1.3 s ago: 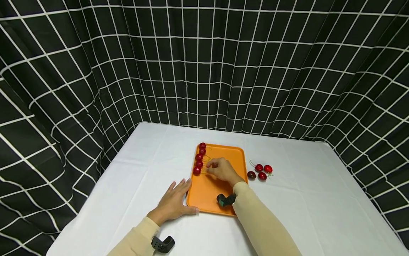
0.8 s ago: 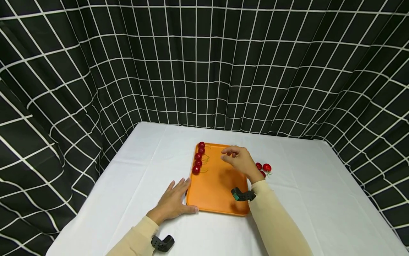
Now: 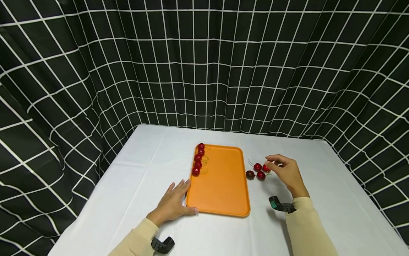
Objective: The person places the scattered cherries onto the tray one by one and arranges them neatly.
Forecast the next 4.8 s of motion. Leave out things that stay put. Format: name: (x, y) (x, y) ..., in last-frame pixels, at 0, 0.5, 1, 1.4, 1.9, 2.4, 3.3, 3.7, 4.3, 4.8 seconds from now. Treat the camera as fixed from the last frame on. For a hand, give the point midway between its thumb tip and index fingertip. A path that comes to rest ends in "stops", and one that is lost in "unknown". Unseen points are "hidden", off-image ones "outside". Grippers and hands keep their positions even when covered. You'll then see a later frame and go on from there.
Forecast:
bright red cherry: (266, 168) (266, 168) (266, 168) (266, 168) (266, 161) (241, 156) (198, 174) (195, 177) stops
right hand: (269, 160) (273, 171) (274, 175) (277, 174) (276, 167) (253, 161) (209, 176) stops

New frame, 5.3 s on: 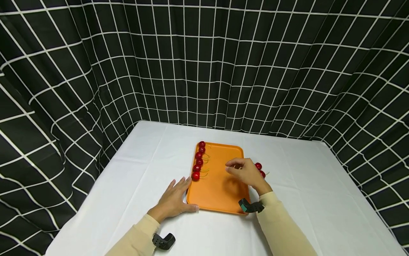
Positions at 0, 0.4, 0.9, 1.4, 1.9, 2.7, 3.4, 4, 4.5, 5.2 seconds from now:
red cherry: (263, 174) (263, 174) (263, 174) (263, 174) (260, 173) (262, 169) (244, 166) (211, 169) (200, 178) (194, 184)
right hand: (230, 167) (268, 159) (276, 167) (273, 173) (271, 175) (270, 173) (252, 169) (220, 173) (209, 181) (205, 187)

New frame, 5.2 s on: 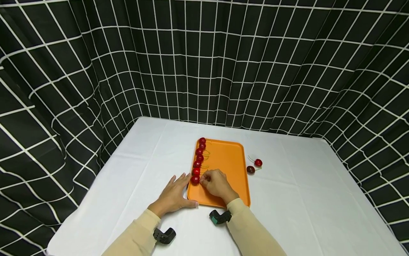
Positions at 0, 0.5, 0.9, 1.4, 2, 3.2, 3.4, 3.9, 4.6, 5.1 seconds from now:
dark red cherry: (251, 170) (251, 170) (251, 170) (251, 170) (251, 170) (251, 170) (251, 170) (251, 170) (253, 168) (243, 165)
right hand: (205, 183) (203, 182) (204, 183) (203, 183) (206, 179) (265, 169) (262, 170) (260, 172) (262, 173) (253, 169)

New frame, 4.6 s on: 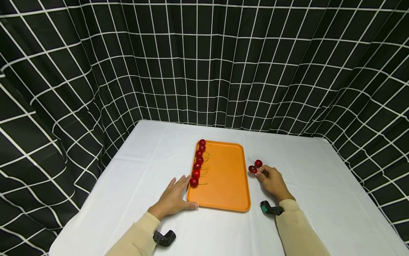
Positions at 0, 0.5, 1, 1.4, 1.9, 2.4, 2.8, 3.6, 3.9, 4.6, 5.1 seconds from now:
dark red cherry: (252, 169) (243, 166) (219, 172) (201, 180) (194, 189) stops
right hand: (262, 174) (253, 170) (231, 174) (213, 182) (205, 190) (204, 191) (204, 191) (213, 180) (240, 164) (271, 154) (271, 158)

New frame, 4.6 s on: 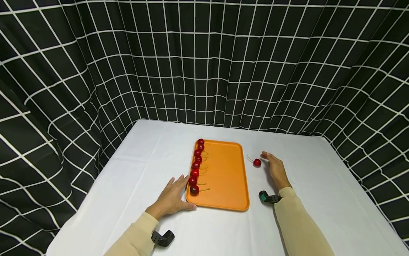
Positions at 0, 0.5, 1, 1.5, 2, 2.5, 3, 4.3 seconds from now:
red cherry: (257, 163) (257, 165) (257, 165) (257, 163) (251, 165) (210, 181) (192, 197) (192, 199)
right hand: (270, 153) (270, 157) (268, 162) (266, 166) (260, 168) (222, 183) (204, 199) (203, 201)

